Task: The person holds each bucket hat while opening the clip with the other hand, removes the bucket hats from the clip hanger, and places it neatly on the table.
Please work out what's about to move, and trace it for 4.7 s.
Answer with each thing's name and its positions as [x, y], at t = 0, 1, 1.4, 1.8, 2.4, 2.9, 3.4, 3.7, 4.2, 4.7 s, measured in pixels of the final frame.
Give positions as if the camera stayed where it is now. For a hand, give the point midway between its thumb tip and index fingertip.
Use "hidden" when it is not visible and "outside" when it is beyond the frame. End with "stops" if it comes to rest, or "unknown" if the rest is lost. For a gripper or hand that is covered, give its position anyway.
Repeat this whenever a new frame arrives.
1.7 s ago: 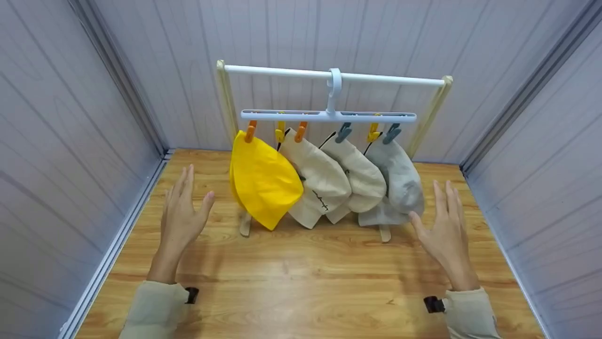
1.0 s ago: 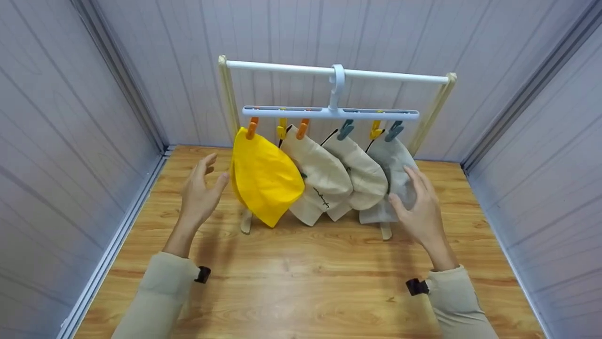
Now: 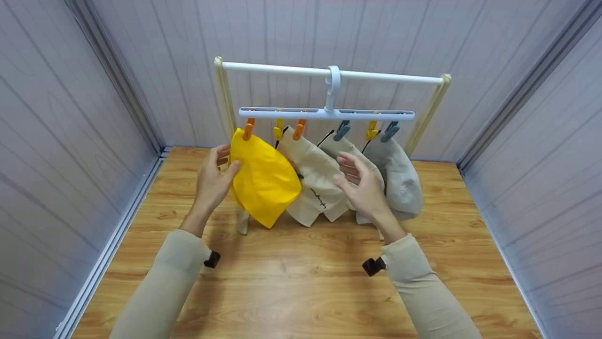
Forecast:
yellow bucket hat: [263, 177] [263, 179] [262, 181] [261, 184] [261, 185] [260, 185] [259, 186] [258, 186] stops
left hand: [230, 152] [231, 154] [230, 157] [230, 159] [231, 161] [230, 161] [230, 161] [229, 162] [229, 164] [229, 168]
right hand: [334, 163] [297, 155] [270, 145] [258, 141] [248, 128] stops

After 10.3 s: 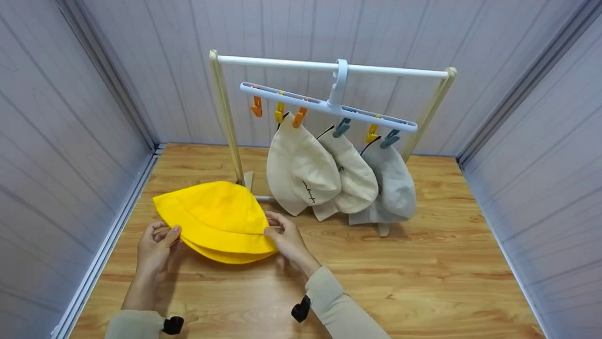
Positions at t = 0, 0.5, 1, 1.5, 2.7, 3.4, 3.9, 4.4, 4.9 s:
yellow bucket hat: [217, 221] [208, 223] [200, 227] [197, 234] [188, 235] stops
left hand: [172, 223] [163, 230] [157, 236] [154, 242] [140, 248] [149, 219] [193, 186] [243, 156] [265, 141]
right hand: [262, 219] [252, 222] [244, 226] [238, 228] [245, 230] [275, 199] [308, 166] [323, 151] [328, 149]

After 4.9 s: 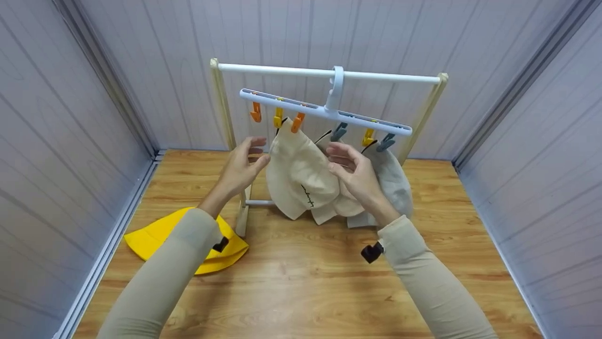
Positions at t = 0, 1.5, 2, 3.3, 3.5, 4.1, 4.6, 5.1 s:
left hand: [264, 146] [279, 134] [277, 138] [273, 141] [273, 144] stops
right hand: [326, 153] [331, 153] [326, 151] [307, 127] [303, 125] [294, 120] [289, 120] [289, 119]

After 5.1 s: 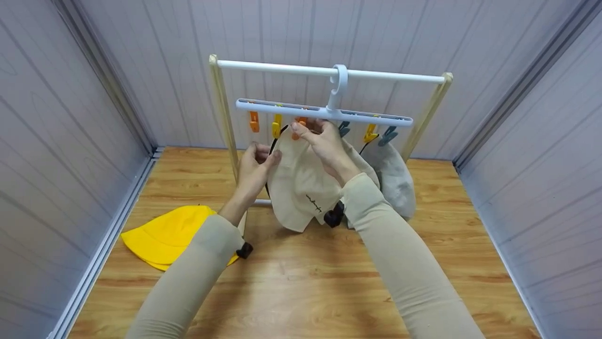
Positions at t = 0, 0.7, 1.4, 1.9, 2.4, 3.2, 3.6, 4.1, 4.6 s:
beige bucket hat with black lettering: [302, 180] [300, 181] [301, 184] [300, 185] [300, 190] [299, 196] [295, 200] [292, 202] [289, 202]
left hand: [273, 150] [273, 153] [275, 155] [274, 155] [275, 159] [274, 166] [271, 169] [267, 173] [263, 175]

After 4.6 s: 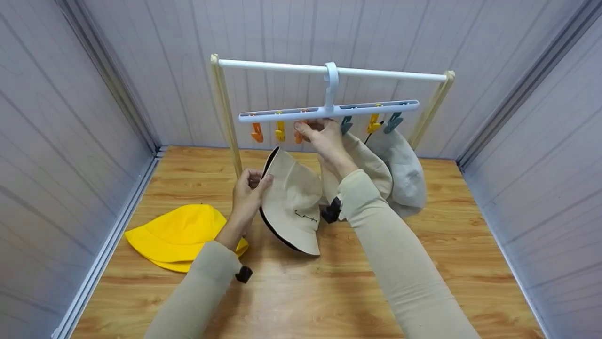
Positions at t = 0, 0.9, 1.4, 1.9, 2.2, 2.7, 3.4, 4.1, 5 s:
left hand: [265, 174] [265, 175] [264, 175] [265, 174] [266, 173] [264, 174] [261, 175] [256, 178] [251, 176]
right hand: [293, 122] [294, 123] [294, 123] [293, 124] [293, 124] [294, 124] [316, 143] [331, 179] [313, 209]

